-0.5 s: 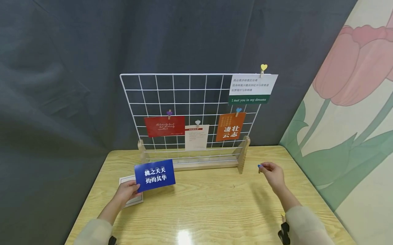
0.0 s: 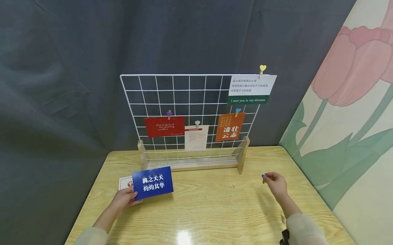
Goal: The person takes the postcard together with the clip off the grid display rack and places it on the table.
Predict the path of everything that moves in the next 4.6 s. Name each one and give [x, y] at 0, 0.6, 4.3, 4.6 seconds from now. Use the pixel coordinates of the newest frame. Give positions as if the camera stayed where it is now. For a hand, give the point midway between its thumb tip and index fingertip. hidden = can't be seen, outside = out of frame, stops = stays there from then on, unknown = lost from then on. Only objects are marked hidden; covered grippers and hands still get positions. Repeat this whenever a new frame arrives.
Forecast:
blue postcard with white characters: [152, 183] [148, 195] [135, 221] [135, 221]
blue heart clip: [263, 178] [278, 194] [278, 205] [278, 205]
left hand: [143, 192] [134, 205] [102, 213] [103, 196]
right hand: [269, 176] [283, 192] [300, 196] unknown

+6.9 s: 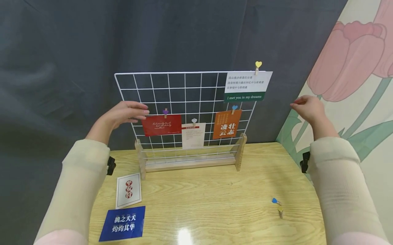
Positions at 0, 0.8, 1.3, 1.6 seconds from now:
left hand: [152, 110] [180, 103] [196, 100] [203, 99]
right hand: [297, 103] [291, 82] [284, 68] [278, 63]

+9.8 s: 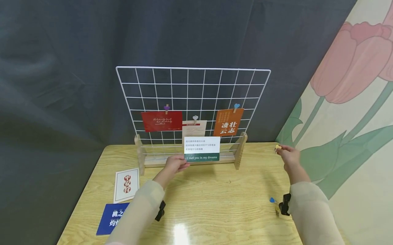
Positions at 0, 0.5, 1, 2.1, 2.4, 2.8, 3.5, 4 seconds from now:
white and green postcard: [202, 149] [193, 155] [183, 163] [166, 175] [163, 178] [161, 179] stops
yellow heart clip: [278, 148] [277, 157] [279, 168] hidden hidden hidden hidden [279, 204]
left hand: [191, 159] [182, 167] [172, 175] [154, 186] [152, 187] [149, 189] [148, 189] [144, 189]
right hand: [282, 147] [282, 156] [282, 169] unknown

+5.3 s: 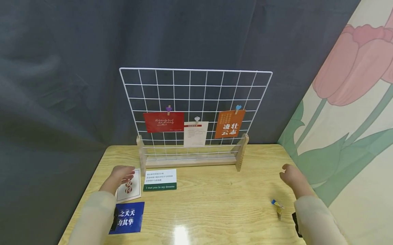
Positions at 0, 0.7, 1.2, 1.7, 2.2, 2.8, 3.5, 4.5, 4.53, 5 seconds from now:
left hand: [137, 169] [142, 158] [144, 145] [147, 138] [148, 133] [151, 128] [153, 126] stops
right hand: [288, 171] [270, 154] [258, 148] [245, 143] [228, 134] [210, 124] [192, 116] [172, 108] [171, 108] [172, 112]

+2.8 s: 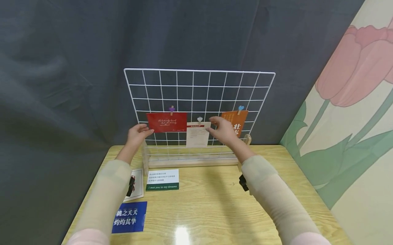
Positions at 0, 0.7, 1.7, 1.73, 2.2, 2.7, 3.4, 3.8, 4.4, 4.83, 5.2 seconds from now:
red postcard with white script: [167, 122] [167, 122] [166, 122] [167, 122] [166, 122] [166, 123] [165, 123] [166, 124] [166, 128] [165, 132] [166, 136]
left hand: [154, 128] [156, 126] [158, 126] [158, 127] [158, 127] [157, 127] [157, 125] [157, 128] [155, 133] [153, 138] [154, 142]
right hand: [212, 124] [195, 116] [175, 108] [174, 108] [175, 113] [177, 113] [177, 110] [177, 110] [177, 110] [175, 114] [174, 115]

